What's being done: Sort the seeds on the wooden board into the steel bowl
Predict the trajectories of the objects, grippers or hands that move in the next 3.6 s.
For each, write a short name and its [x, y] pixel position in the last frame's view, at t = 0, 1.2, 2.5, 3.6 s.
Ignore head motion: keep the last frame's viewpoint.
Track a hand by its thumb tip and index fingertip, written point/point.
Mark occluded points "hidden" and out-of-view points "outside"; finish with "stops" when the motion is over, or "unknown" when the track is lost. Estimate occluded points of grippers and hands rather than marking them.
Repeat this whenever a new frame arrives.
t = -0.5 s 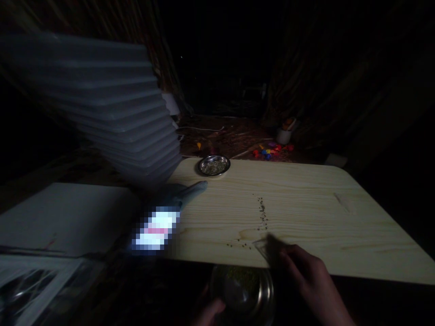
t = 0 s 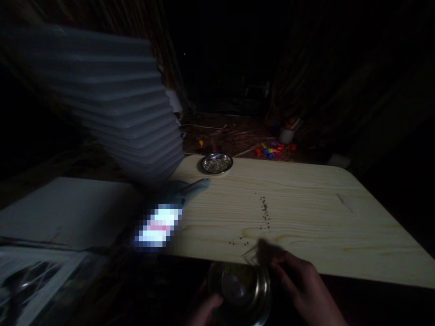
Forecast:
clear plastic scraper: [257, 256] [239, 243] [255, 239] [249, 242]
steel bowl with green seeds: [239, 292] [231, 292] [232, 293] [227, 294]
left hand: [222, 292]/[224, 277] [213, 288]/[217, 274] [211, 280]/[216, 275] [208, 292]/[211, 276]
right hand: [275, 266]/[269, 267] [256, 250]/[251, 252] [271, 242]/[269, 248] [263, 247]/[261, 253]

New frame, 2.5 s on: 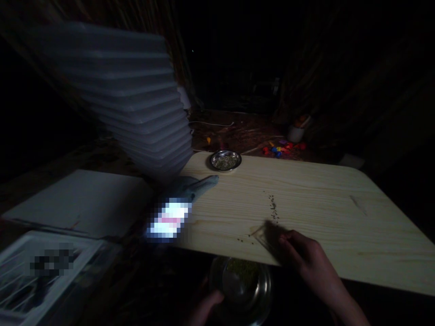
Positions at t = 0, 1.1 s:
left hand: [220, 274]/[224, 270] [216, 286]/[219, 271]
right hand: [281, 241]/[278, 247] [274, 245]/[271, 252]

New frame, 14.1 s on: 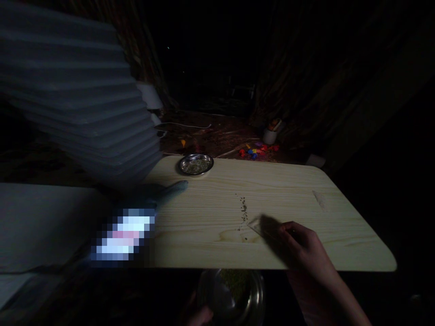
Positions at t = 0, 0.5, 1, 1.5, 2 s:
clear plastic scraper: [263, 228] [256, 239] [249, 234] [243, 229] [232, 232]
steel bowl with green seeds: hidden [231, 299] [227, 299] [223, 299] [217, 301]
right hand: [282, 231]/[278, 234] [277, 248]/[272, 246] unknown

